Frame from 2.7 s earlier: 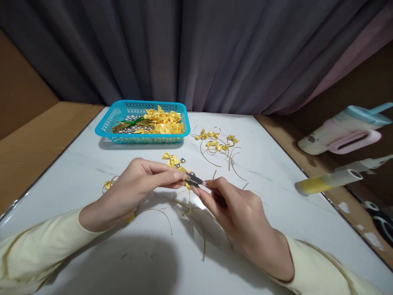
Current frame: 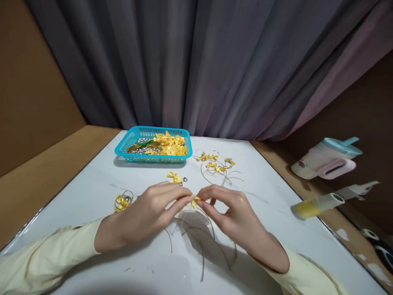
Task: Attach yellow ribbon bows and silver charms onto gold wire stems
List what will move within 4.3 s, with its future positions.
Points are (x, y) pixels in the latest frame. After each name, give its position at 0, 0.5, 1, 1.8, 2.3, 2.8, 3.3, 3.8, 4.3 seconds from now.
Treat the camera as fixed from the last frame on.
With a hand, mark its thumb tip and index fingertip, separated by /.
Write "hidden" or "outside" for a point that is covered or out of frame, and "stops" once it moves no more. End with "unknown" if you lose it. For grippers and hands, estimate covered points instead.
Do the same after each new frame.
yellow ribbon bow with silver charm: (195, 202) (193, 206) (191, 195) (187, 181) (190, 202) (191, 194) (192, 217) (191, 232) (191, 206)
left hand: (189, 198)/(193, 203) (193, 196)/(190, 214) (186, 189)/(180, 204) (182, 181)/(185, 177) (173, 216)/(178, 221) (180, 191)/(183, 189) (182, 225)/(190, 204) (187, 210)/(192, 221) (183, 206)/(188, 214)
right hand: (200, 200)/(197, 206) (196, 204)/(199, 213) (179, 220)/(175, 210) (212, 178)/(203, 182) (243, 159)/(237, 150) (230, 215)/(215, 211) (219, 230)/(200, 210) (216, 249)/(199, 226) (198, 209)/(194, 217)

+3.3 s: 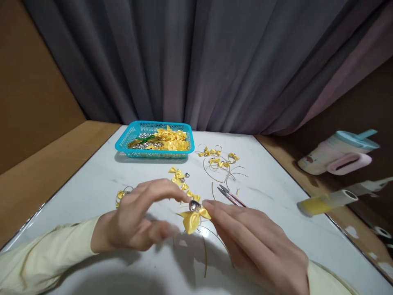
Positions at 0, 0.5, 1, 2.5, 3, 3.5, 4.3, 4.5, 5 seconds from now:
yellow ribbon bow with silver charm: (194, 216) (192, 231) (193, 202) (181, 236) stops
thin gold wire: (213, 193) (213, 193) (213, 193) (213, 193) (197, 199) (182, 206) (194, 207) (199, 207) (199, 211)
left hand: (182, 227)/(191, 203) (188, 209)/(194, 220) (185, 204)/(190, 212) (184, 230)/(177, 230) (182, 228)/(175, 232) (177, 206)/(189, 207) (189, 203)/(178, 211) (195, 212)/(185, 218) (193, 213)/(192, 224)
right hand: (223, 230)/(203, 210) (220, 250)/(201, 228) (200, 206)/(196, 215) (187, 183)/(189, 182) (182, 194)/(181, 198) (192, 200)/(195, 202) (201, 205)/(198, 197) (204, 207)/(201, 198) (201, 210)/(199, 203)

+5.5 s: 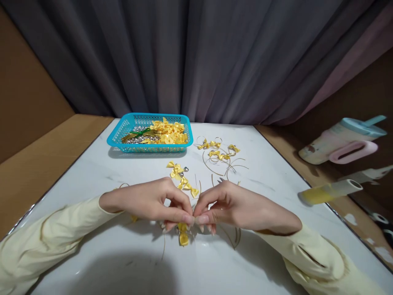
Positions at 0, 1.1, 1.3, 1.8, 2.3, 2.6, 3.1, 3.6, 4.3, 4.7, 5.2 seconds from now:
yellow ribbon bow with silver charm: (183, 234) (183, 234) (183, 234) (183, 234) (183, 234) (183, 234) (183, 234) (183, 236) (195, 191) (194, 206) (196, 217)
thin gold wire: (194, 220) (196, 220) (196, 219) (195, 222) (194, 225) (193, 217) (195, 208) (202, 205) (216, 210) (209, 224) (210, 236)
left hand: (192, 222)/(188, 232) (190, 221)/(186, 235) (190, 222)/(187, 233) (193, 226)/(194, 236) (191, 227)/(192, 238) (193, 218)/(192, 228) (196, 203)/(194, 216) (193, 234)/(177, 233) (189, 183)/(184, 194) (188, 195)/(182, 206) (187, 209)/(178, 221)
right hand: (198, 220)/(195, 229) (197, 229)/(195, 229) (195, 226)/(195, 229) (194, 230)/(194, 231) (194, 234)/(191, 234) (197, 217)/(189, 222) (196, 207)/(192, 213) (213, 205)/(207, 214) (217, 210)/(216, 220) (213, 223)/(215, 230) (213, 235)/(214, 246)

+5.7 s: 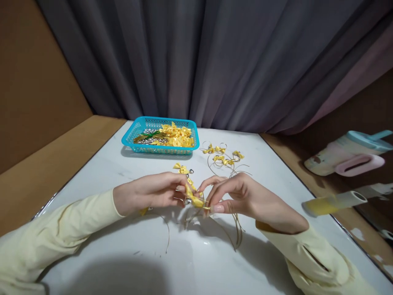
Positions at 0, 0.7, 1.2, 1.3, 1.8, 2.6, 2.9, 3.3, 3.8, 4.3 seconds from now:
yellow ribbon bow with silver charm: (194, 196) (200, 186) (199, 182) (199, 184) (204, 196) (207, 194) (208, 196) (210, 194) (211, 189) (204, 177)
thin gold wire: (205, 211) (206, 206) (218, 223) (218, 251) (204, 206) (208, 205) (210, 206) (212, 208) (220, 195) (191, 238)
left hand: (191, 188)/(185, 194) (194, 179)/(197, 184) (188, 182)/(188, 190) (188, 186)/(190, 194) (192, 206)/(198, 211) (205, 199)/(195, 214) (207, 202)/(199, 209) (204, 196)/(201, 208) (199, 185)/(194, 200) (194, 174)/(192, 189)
right hand: (210, 210)/(208, 217) (210, 203)/(208, 214) (224, 224)/(223, 238) (229, 247)/(230, 268) (208, 204)/(210, 215) (214, 201)/(211, 210) (217, 201)/(211, 208) (219, 201)/(215, 209) (228, 200)/(229, 210) (198, 248)/(208, 264)

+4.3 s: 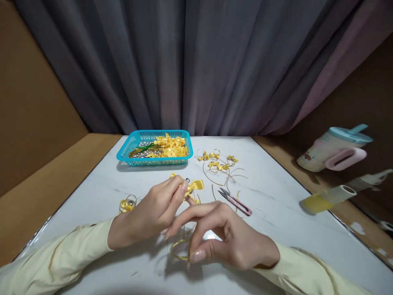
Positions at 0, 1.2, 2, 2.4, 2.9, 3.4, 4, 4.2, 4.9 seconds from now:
yellow ribbon bow with silver charm: (193, 187) (193, 191) (201, 230) (199, 211) (198, 211) (197, 213) (197, 209) (196, 209) (200, 215)
thin gold wire: (181, 250) (197, 235) (206, 199) (233, 205) (197, 207) (198, 214) (200, 218) (199, 217) (198, 233)
left hand: (184, 185)/(184, 200) (184, 193)/(183, 207) (200, 221)/(184, 231) (198, 205)/(184, 218) (192, 212)/(186, 228) (192, 213)/(188, 228) (195, 215)/(193, 227) (196, 214)/(193, 222) (193, 219)/(192, 233)
right hand: (188, 260)/(198, 275) (207, 233)/(206, 241) (214, 196)/(212, 197) (236, 203)/(237, 205) (204, 217)/(205, 226) (201, 212)/(201, 221) (208, 213)/(206, 224) (206, 209)/(204, 221) (199, 231)/(196, 234)

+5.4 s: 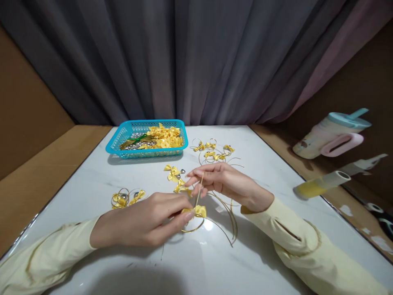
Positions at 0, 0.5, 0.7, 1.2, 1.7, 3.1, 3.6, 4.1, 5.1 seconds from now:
yellow ribbon bow with silver charm: (196, 211) (185, 184) (178, 169) (171, 164) (178, 177) (179, 177) (180, 179) (180, 181) (185, 194)
thin gold wire: (193, 229) (192, 193) (184, 173) (183, 174) (192, 186) (191, 191) (190, 193) (189, 196) (187, 211)
left hand: (189, 213)/(183, 228) (181, 186)/(178, 196) (175, 171)/(174, 179) (165, 168)/(168, 177) (172, 177)/(174, 192) (171, 176)/(170, 197) (172, 178)/(171, 199) (173, 180)/(170, 201) (181, 193)/(176, 211)
right hand: (197, 174)/(189, 177) (266, 154)/(262, 103) (220, 203)/(208, 181) (205, 195)/(193, 198) (199, 193)/(193, 207) (199, 192)/(192, 205) (198, 194)/(192, 206) (200, 196)/(194, 207) (206, 202)/(204, 223)

